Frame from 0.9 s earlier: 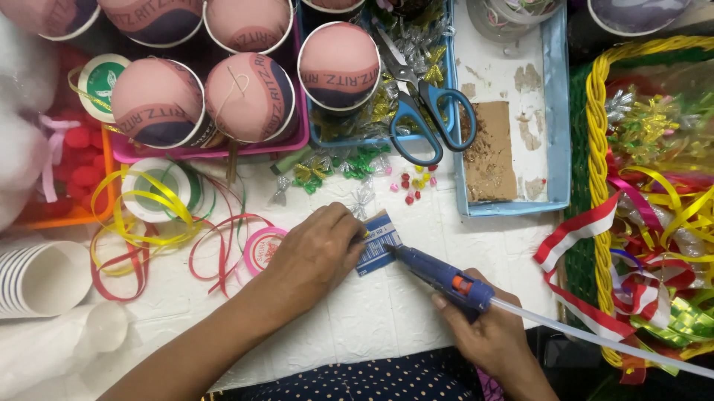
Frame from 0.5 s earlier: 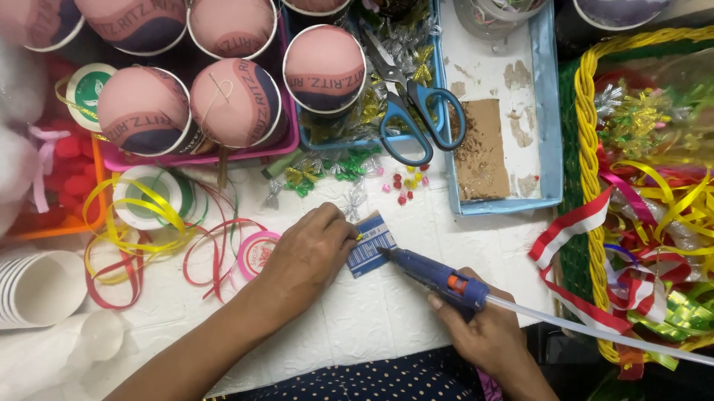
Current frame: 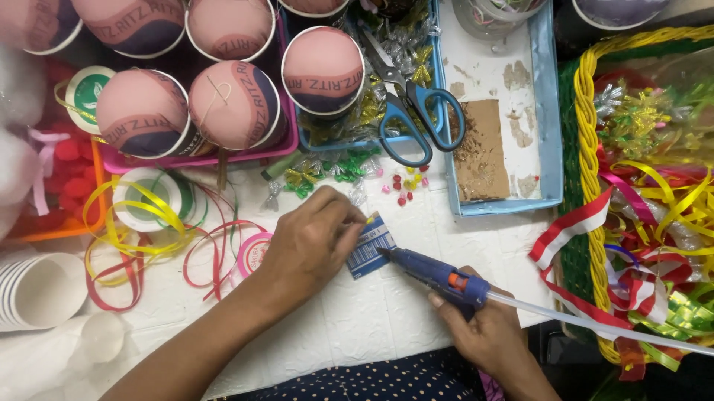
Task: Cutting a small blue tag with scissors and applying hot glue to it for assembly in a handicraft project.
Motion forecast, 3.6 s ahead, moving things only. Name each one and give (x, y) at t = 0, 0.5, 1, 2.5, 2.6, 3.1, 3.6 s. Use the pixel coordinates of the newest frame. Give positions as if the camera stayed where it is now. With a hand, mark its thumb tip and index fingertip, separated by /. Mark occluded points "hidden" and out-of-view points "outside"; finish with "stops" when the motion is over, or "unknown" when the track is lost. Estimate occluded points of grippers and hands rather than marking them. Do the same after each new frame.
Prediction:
blue hot glue gun: (440, 278) (440, 278) (440, 279) (449, 276) (447, 271) (451, 268) (453, 262)
left hand: (361, 224)/(359, 222) (396, 170)/(386, 172) (399, 188)/(396, 186) (427, 263)/(433, 260) (393, 254)/(395, 248) (346, 241)/(353, 241) outside
right hand: (436, 300)/(437, 285) (436, 301)/(441, 279) (438, 303)/(451, 274) (435, 298)/(441, 282) (438, 295)/(443, 277) (441, 295)/(443, 299) (445, 288)/(447, 281)

